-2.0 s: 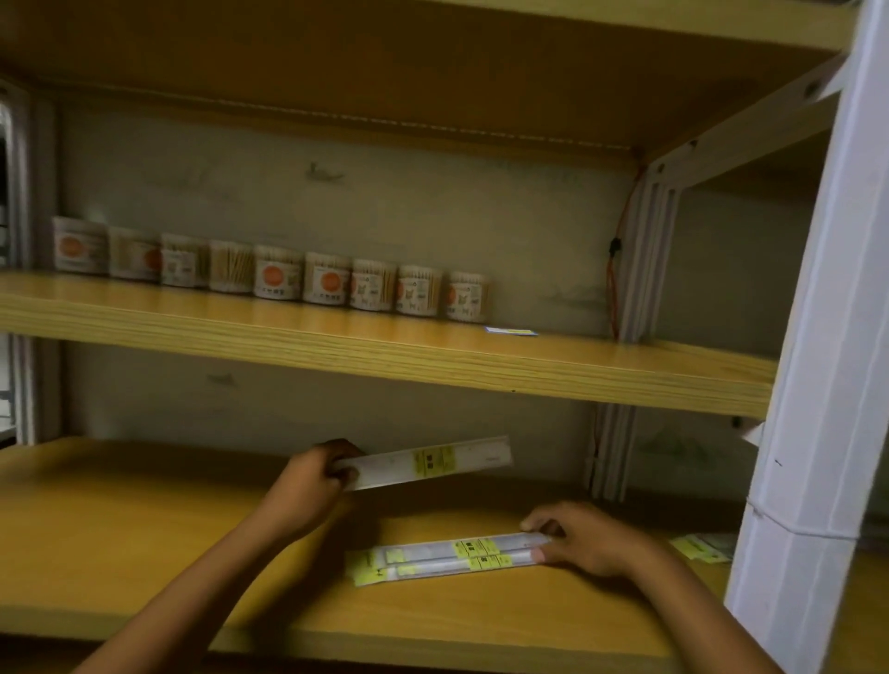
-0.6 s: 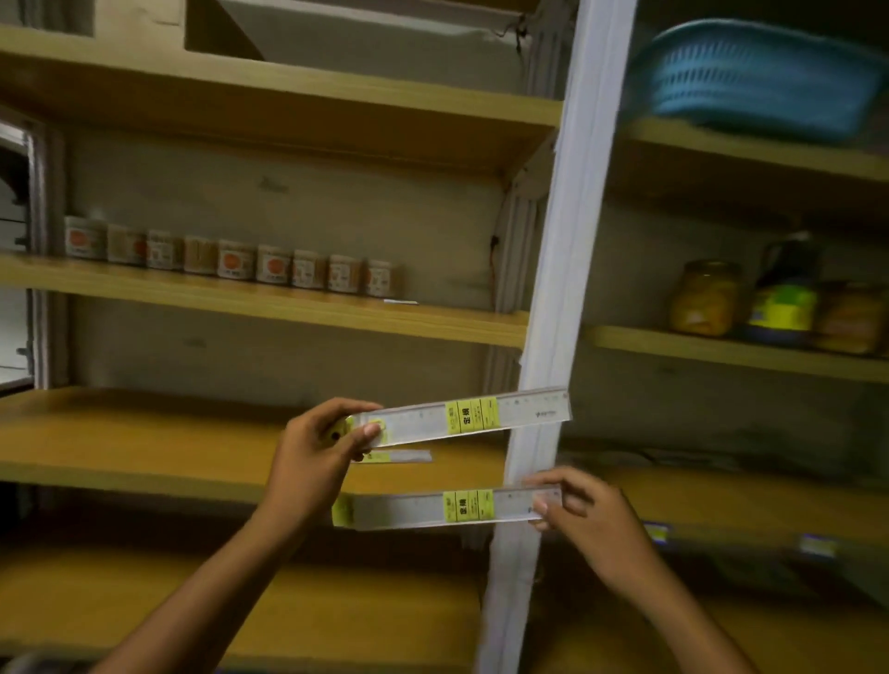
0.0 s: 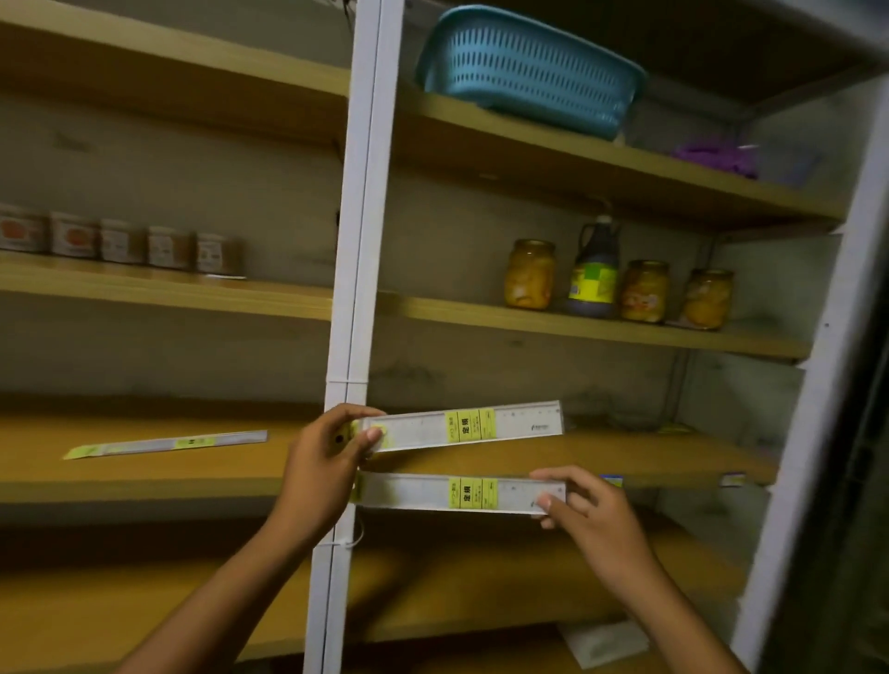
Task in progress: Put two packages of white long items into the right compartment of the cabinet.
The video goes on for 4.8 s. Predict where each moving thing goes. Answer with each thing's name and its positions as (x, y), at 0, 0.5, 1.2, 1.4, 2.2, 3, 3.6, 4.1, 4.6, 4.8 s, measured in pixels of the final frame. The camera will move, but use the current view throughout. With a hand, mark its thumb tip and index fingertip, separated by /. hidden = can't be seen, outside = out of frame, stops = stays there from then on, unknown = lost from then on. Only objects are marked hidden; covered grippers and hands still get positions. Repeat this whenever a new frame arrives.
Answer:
white packaged ruler with yellow label: (457, 427) (472, 387) (438, 422) (431, 427) (443, 422) hidden hidden hidden hidden hidden
white packaged ruler with yellow label: (458, 493) (502, 431) (523, 413) (525, 411) (452, 404) (447, 417) (473, 418) (473, 418) hidden hidden
left hand: (377, 426)/(386, 417) (414, 377)/(418, 371) (394, 407)/(391, 401) (387, 414)/(384, 417) (402, 397)/(396, 393) (415, 405)/(409, 399) (444, 423)/(438, 406) (380, 488)/(375, 462) (156, 493)/(163, 461) (98, 478)/(112, 452)
right hand: (543, 498)/(533, 482) (558, 422)/(550, 414) (562, 400)/(557, 393) (561, 397)/(560, 391) (487, 399)/(481, 391) (479, 405)/(472, 409) (514, 431)/(503, 413) (493, 475)/(477, 445) (306, 465)/(293, 432) (257, 464)/(245, 431)

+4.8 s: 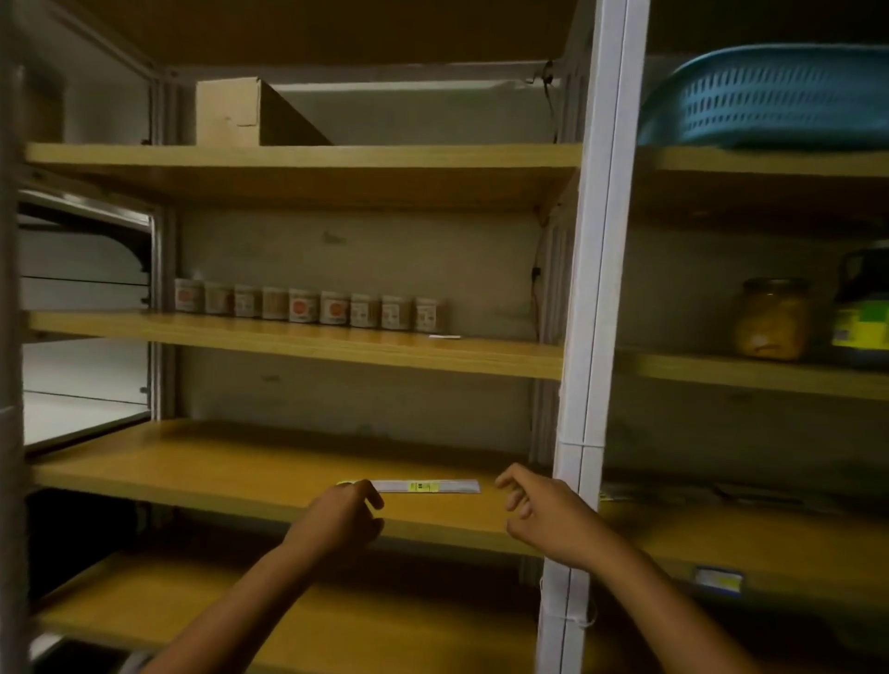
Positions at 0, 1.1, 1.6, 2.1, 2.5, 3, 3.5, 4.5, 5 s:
white packaged ruler with yellow label: (411, 486) (418, 479) (389, 439) (373, 419) (362, 416) (387, 424) (632, 514) (723, 467) (703, 476)
white packaged ruler with yellow label: hidden hidden (411, 480) (409, 480) (399, 468) (406, 465) (644, 581) (803, 519) (780, 482)
left hand: (381, 518)/(387, 495) (371, 480)/(379, 469) (338, 448)/(348, 435) (324, 426)/(329, 416) (316, 424)/(321, 415) (337, 433)/(342, 423) (547, 521)/(555, 505) (657, 465)/(650, 453) unknown
right hand: (507, 524)/(493, 489) (470, 465)/(466, 440) (465, 474)/(457, 460) (460, 484)/(457, 467) (447, 479)/(444, 476) (458, 480)/(454, 471) (725, 592)/(723, 579) (864, 529)/(858, 519) (833, 493)/(827, 481)

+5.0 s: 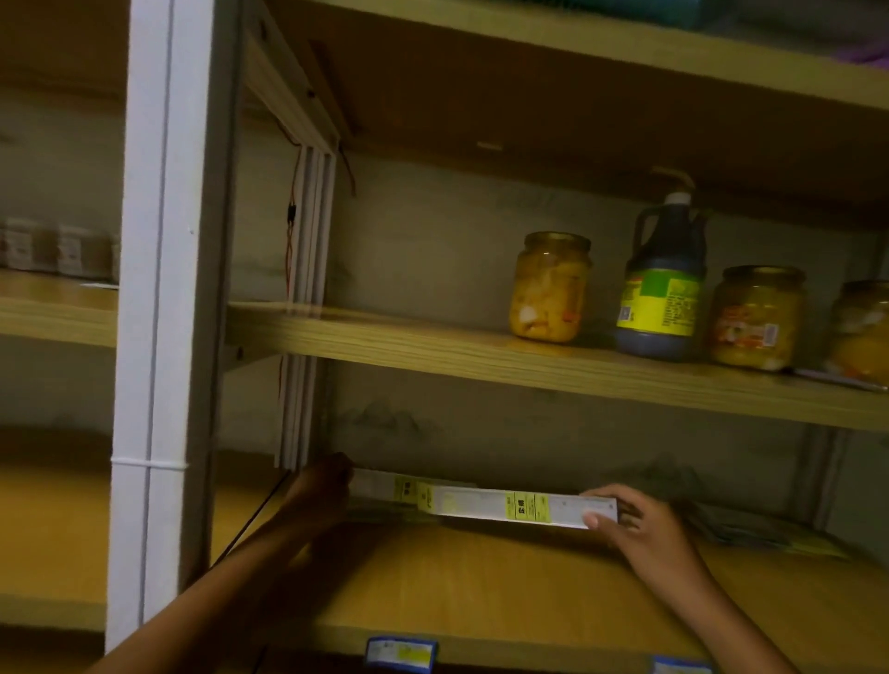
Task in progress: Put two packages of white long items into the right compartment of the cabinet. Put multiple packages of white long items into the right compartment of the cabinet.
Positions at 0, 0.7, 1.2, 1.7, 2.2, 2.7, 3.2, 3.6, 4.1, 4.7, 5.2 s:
white packaged ruler with yellow label: (418, 501) (419, 507) (419, 507) hidden hidden hidden hidden hidden (392, 484) (373, 447) (398, 468)
white packaged ruler with yellow label: (517, 506) (552, 476) (447, 476) (408, 493) (412, 503) (408, 501) (409, 494) (432, 440) (435, 435) (420, 521) (405, 560)
right hand: (586, 518)/(580, 501) (614, 489)/(616, 472) (507, 475)/(506, 459) (467, 481)/(459, 476) (474, 481)/(461, 477) (466, 493)/(464, 495) (468, 500)/(475, 486) (492, 463)/(489, 464) (493, 458)/(490, 454) (498, 535)/(495, 521) (480, 565)/(479, 554)

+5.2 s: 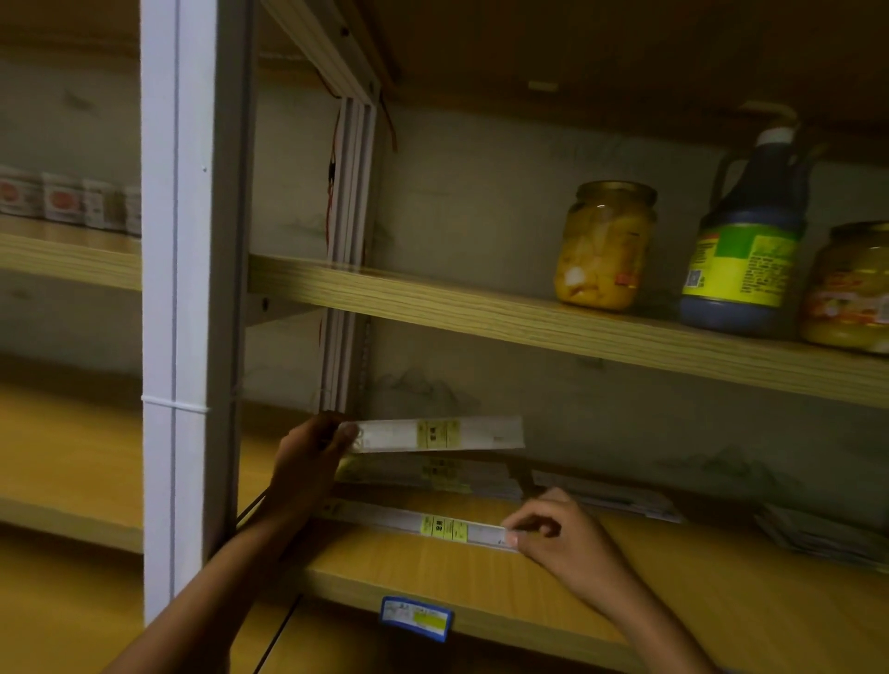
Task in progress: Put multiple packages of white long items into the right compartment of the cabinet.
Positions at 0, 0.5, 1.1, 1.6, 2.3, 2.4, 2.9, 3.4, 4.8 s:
white packaged ruler with yellow label: (438, 470) (438, 470) (438, 470) (432, 467) (477, 405) (482, 403) (480, 405) (477, 403) (426, 521)
white packaged ruler with yellow label: (428, 435) (438, 510) (434, 529) (434, 529) (434, 529) (434, 529) (434, 529) (434, 529) hidden
left hand: (351, 429)/(359, 429) (373, 462)/(381, 466) (388, 481)/(383, 462) (358, 440)/(362, 433) (367, 465)/(366, 452) (370, 471)/(368, 455) (370, 460)/(362, 432) (370, 450)/(373, 439) (376, 447)/(377, 448)
right hand: (505, 540)/(505, 530) (544, 479)/(536, 467) (506, 462)/(495, 455) (491, 481)/(495, 464) (530, 436)/(530, 435) (533, 435)/(535, 431) (531, 435)/(533, 432) (530, 433)/(531, 427) (551, 477)/(547, 468)

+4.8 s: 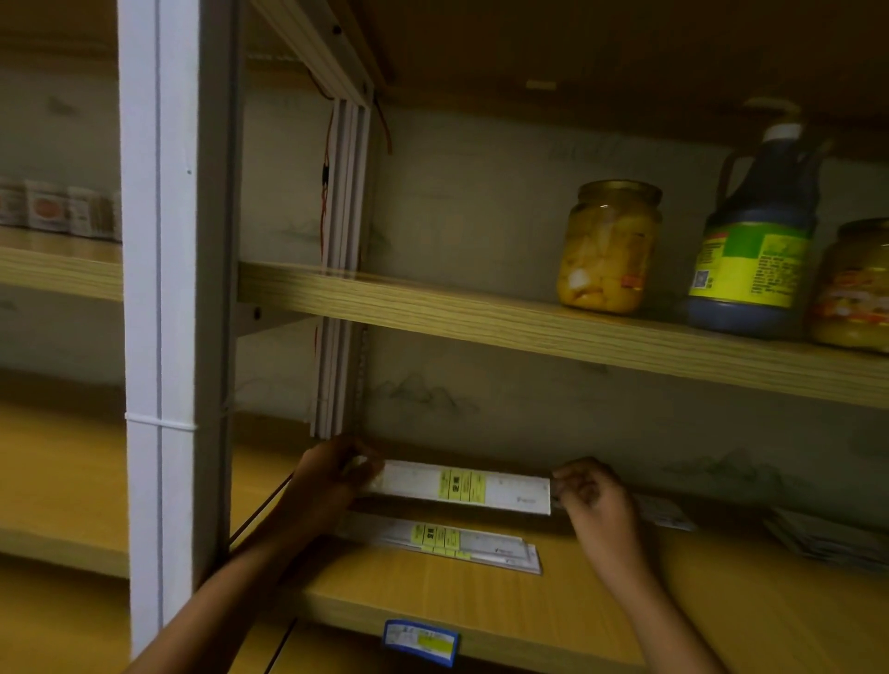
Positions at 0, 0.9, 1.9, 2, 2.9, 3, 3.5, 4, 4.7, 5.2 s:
white packaged ruler with yellow label: (451, 484) (442, 534) (442, 534) (442, 534) (442, 534) (442, 534) (442, 534) hidden hidden hidden
white packaged ruler with yellow label: (441, 485) (441, 485) (428, 465) (425, 452) (420, 429) (421, 428) (432, 417) (431, 450) (429, 517) (430, 525)
white packaged ruler with yellow label: hidden hidden (437, 486) (437, 486) (438, 475) (443, 462) (441, 482) (427, 531) (431, 544) hidden
left hand: (376, 459)/(377, 460) (370, 461)/(370, 446) (371, 458)/(375, 451) (367, 450)/(370, 446) (347, 429)/(352, 424) (345, 431)/(350, 427) (349, 408)/(359, 409) (349, 427)/(358, 423) (360, 484)/(364, 484) (380, 469)/(383, 454)
right hand: (557, 486)/(554, 478) (545, 491)/(534, 478) (519, 475)/(515, 462) (519, 473)/(514, 463) (509, 476)/(509, 473) (514, 472)/(514, 469) (522, 490)/(523, 480) (507, 533)/(498, 527) (545, 496)/(538, 487) (530, 499)/(523, 478)

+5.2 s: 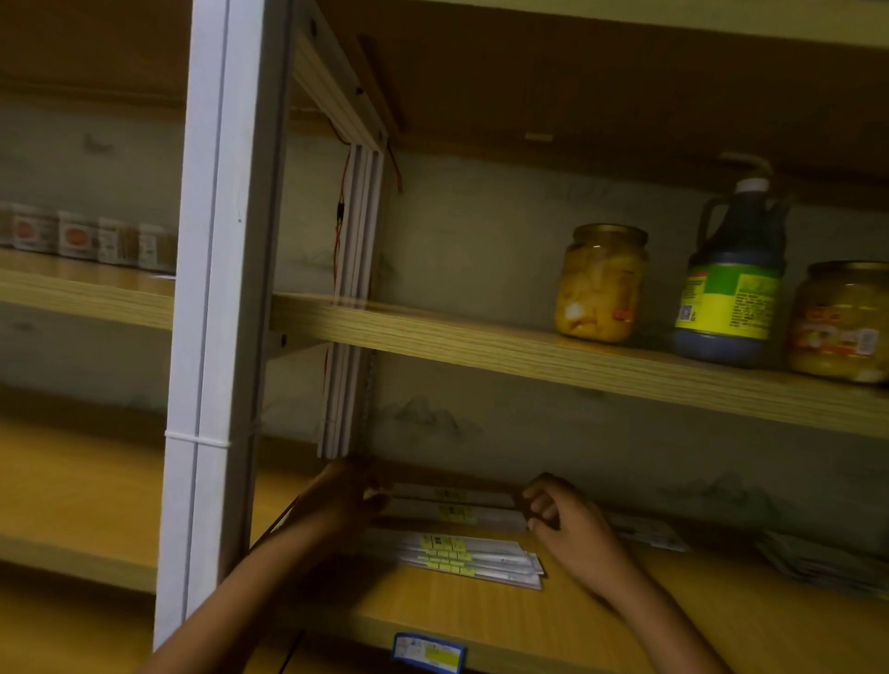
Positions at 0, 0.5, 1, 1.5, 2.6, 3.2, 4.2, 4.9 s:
white packaged ruler with yellow label: (442, 513) (442, 513) (448, 497) (428, 450) (433, 503) (436, 538) stops
white packaged ruler with yellow label: hidden hidden (450, 517) (438, 512) (486, 450) (476, 464) (444, 515) (444, 515)
left hand: (389, 488)/(391, 474) (383, 499)/(395, 498) (397, 484)/(399, 462) (371, 444)/(376, 452) (363, 484)/(376, 485) (379, 513)/(388, 500) (362, 479)/(368, 466) (382, 497)/(390, 503)
right hand: (531, 519)/(524, 499) (532, 497)/(531, 479) (536, 503)/(532, 488) (510, 510)/(507, 495) (548, 480)/(548, 477) (539, 488)/(541, 480) (524, 500)/(523, 493) (532, 504)/(535, 478)

